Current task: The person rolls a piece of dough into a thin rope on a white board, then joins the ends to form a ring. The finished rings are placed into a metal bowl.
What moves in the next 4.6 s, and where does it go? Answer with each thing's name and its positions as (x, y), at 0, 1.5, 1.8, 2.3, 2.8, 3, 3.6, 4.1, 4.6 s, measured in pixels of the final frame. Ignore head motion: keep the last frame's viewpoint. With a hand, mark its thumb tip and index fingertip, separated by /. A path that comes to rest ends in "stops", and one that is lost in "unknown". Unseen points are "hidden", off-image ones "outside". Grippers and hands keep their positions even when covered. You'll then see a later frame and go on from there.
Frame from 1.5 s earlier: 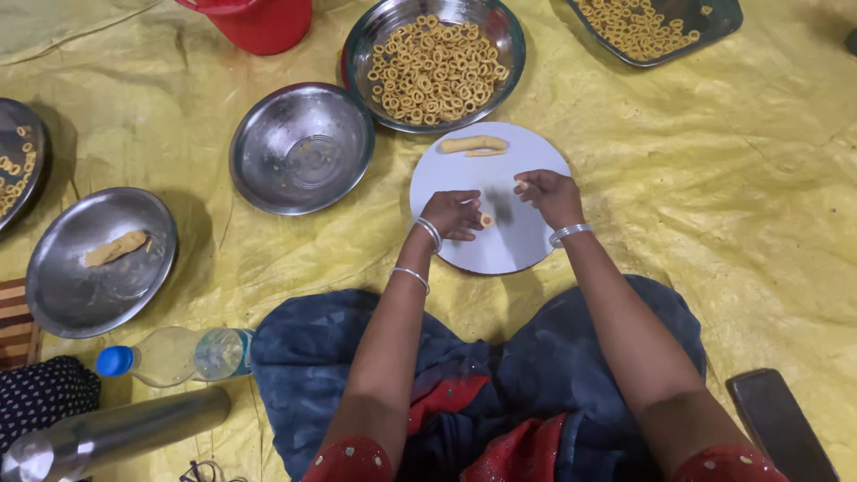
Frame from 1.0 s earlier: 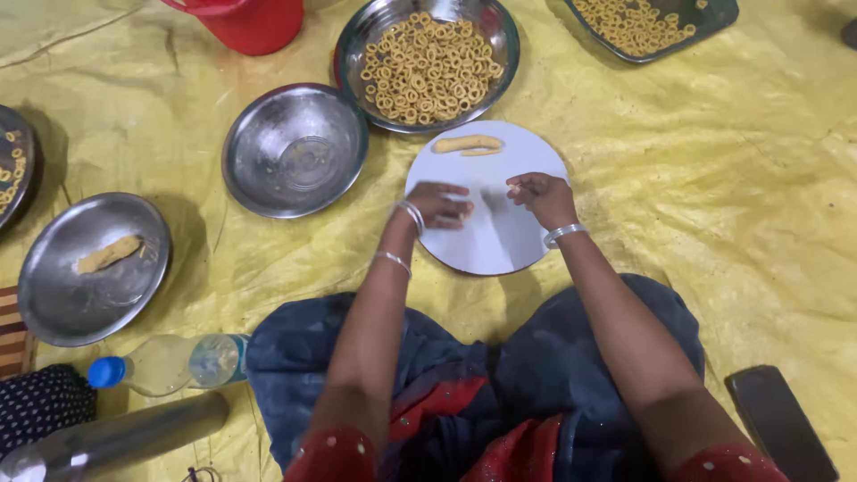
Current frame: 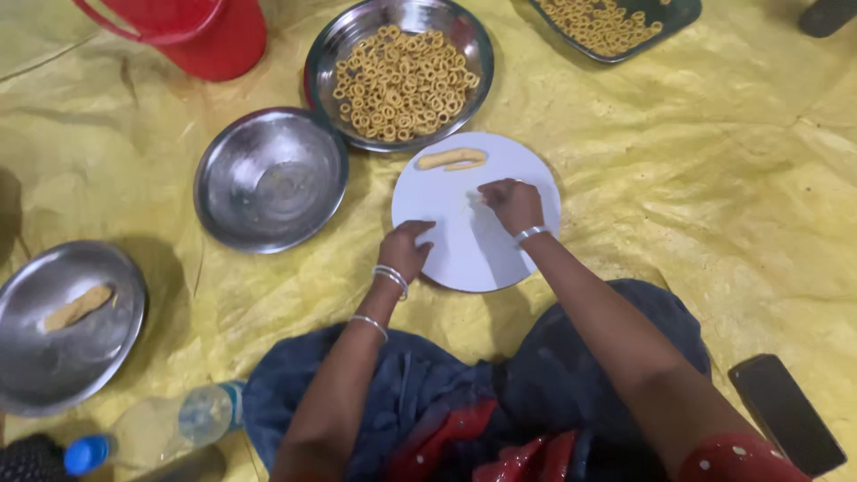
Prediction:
thin dough rope: (462, 166) (489, 233) (488, 229) (475, 215) (458, 216) (458, 218) (456, 213) (462, 214) (456, 199)
left hand: (429, 246)/(432, 226) (462, 249)/(466, 224) (476, 255)/(482, 238) (458, 234)/(465, 225) (443, 231)/(451, 220) (440, 223)/(444, 210) (416, 226)/(413, 202) stops
right hand: (486, 199)/(484, 189) (523, 218)/(520, 210) (514, 228)/(513, 221) (503, 214)/(501, 205) (486, 217)/(480, 215) (496, 220)/(480, 205) (456, 248)/(473, 198) (471, 228)/(482, 193) (452, 238)/(470, 195)

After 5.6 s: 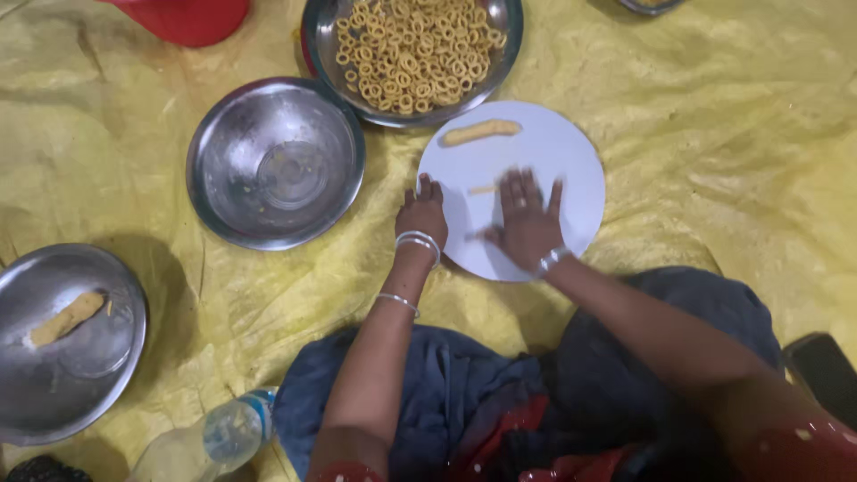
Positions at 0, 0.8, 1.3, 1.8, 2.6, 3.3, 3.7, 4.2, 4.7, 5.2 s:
thin dough rope: (495, 189) (503, 200) (502, 202) (503, 210) (503, 184) (493, 197) (494, 180) (498, 196) (497, 197) (500, 203)
left hand: (431, 214)/(432, 185) (435, 218)/(438, 182) (433, 219)/(439, 184) (432, 219)/(437, 184) (438, 234)/(441, 184) (438, 236)/(440, 185) (437, 235)/(439, 185) stops
right hand: (483, 238)/(509, 182) (460, 247)/(478, 193) (453, 246)/(473, 192) (455, 266)/(471, 209) (449, 225)/(460, 172) (474, 246)/(495, 189) (485, 213)/(506, 163) (502, 240)/(515, 190) (502, 232)/(523, 185) (487, 248)/(509, 192)

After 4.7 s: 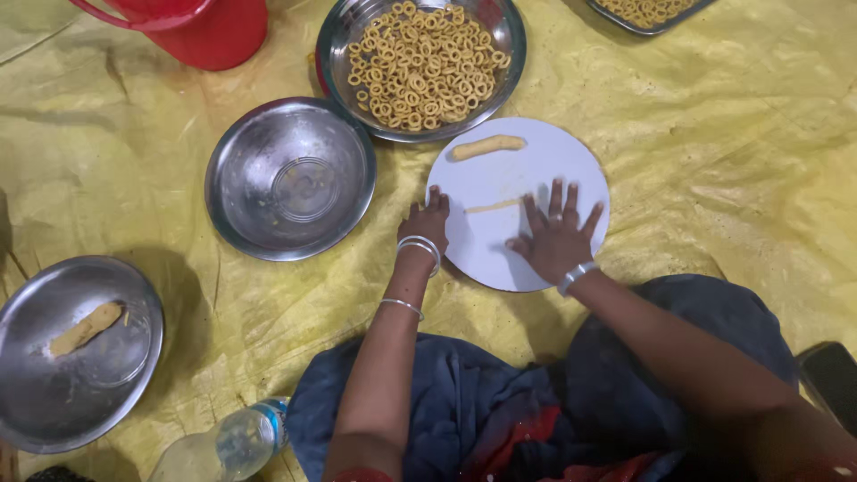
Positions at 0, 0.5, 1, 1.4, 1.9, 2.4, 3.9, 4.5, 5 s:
right hand: (508, 239)/(528, 193) (492, 255)/(514, 200) (499, 275)/(512, 219) (487, 256)/(504, 201) (455, 236)/(471, 187) (452, 236)/(469, 184) (499, 254)/(516, 201) (497, 264)/(516, 209) (509, 276)/(533, 221)

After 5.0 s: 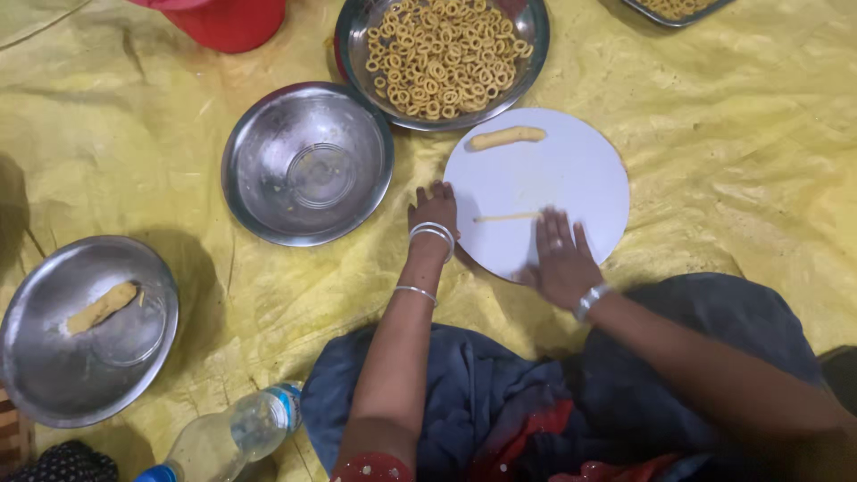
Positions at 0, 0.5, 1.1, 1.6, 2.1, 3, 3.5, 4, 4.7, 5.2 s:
thin dough rope: (517, 216) (517, 219) (521, 217) (521, 212) (522, 197) (517, 214) (516, 212) (518, 209) (521, 195) (516, 212)
left hand: (455, 236)/(443, 184) (454, 239)/(443, 184) (454, 239)/(442, 184) (453, 240)/(442, 184) (453, 239)/(442, 184) (453, 238)/(441, 185) (454, 239)/(442, 184) (457, 239)/(431, 193) (454, 237)/(436, 206) (455, 236)/(438, 207)
right hand: (518, 271)/(544, 216) (520, 278)/(550, 222) (527, 263)/(553, 214) (536, 252)/(560, 202) (517, 238)/(539, 179) (496, 265)/(518, 215) (493, 266)/(510, 207) (485, 267)/(497, 209) (467, 234)/(479, 184) (469, 281)/(475, 216)

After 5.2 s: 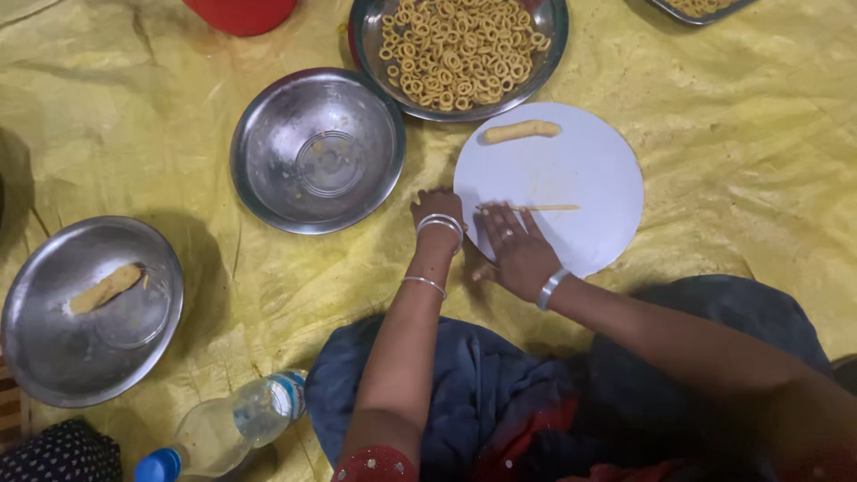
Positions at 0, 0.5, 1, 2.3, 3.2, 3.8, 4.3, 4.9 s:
left hand: (463, 230)/(448, 201) (462, 232)/(448, 202) (463, 231)/(445, 200) (464, 231)/(446, 206) (450, 231)/(446, 227) (592, 344)/(592, 342) (595, 346)/(611, 322) (574, 335)/(560, 338)
right hand: (477, 276)/(486, 211) (474, 257)/(480, 202) (484, 258)/(494, 201) (535, 256)/(562, 204) (545, 246)/(571, 199) (633, 182)/(650, 153) (657, 168)/(632, 169) (641, 188)/(640, 177)

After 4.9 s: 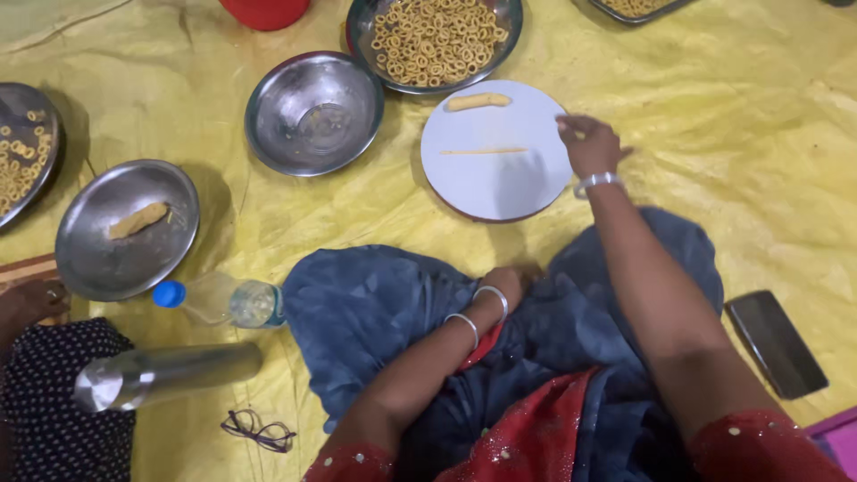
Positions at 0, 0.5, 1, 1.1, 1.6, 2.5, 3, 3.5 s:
thin dough rope: (485, 151) (485, 151) (493, 157) (492, 158) (499, 150) (517, 163) (506, 137) (498, 128)
left hand: (525, 281)/(515, 286) (499, 252)/(504, 246) (508, 190)/(512, 185) (500, 175)/(505, 171) (497, 155)/(492, 146) (514, 180)/(523, 172) (487, 144)/(488, 141) (500, 132)/(491, 123)
right hand: (557, 130)/(559, 123) (546, 151)/(541, 147) (534, 153)/(533, 152) (530, 154)/(529, 152) (531, 147)/(527, 140) (521, 140)/(522, 133) (529, 133)/(524, 120) (529, 132)/(526, 116)

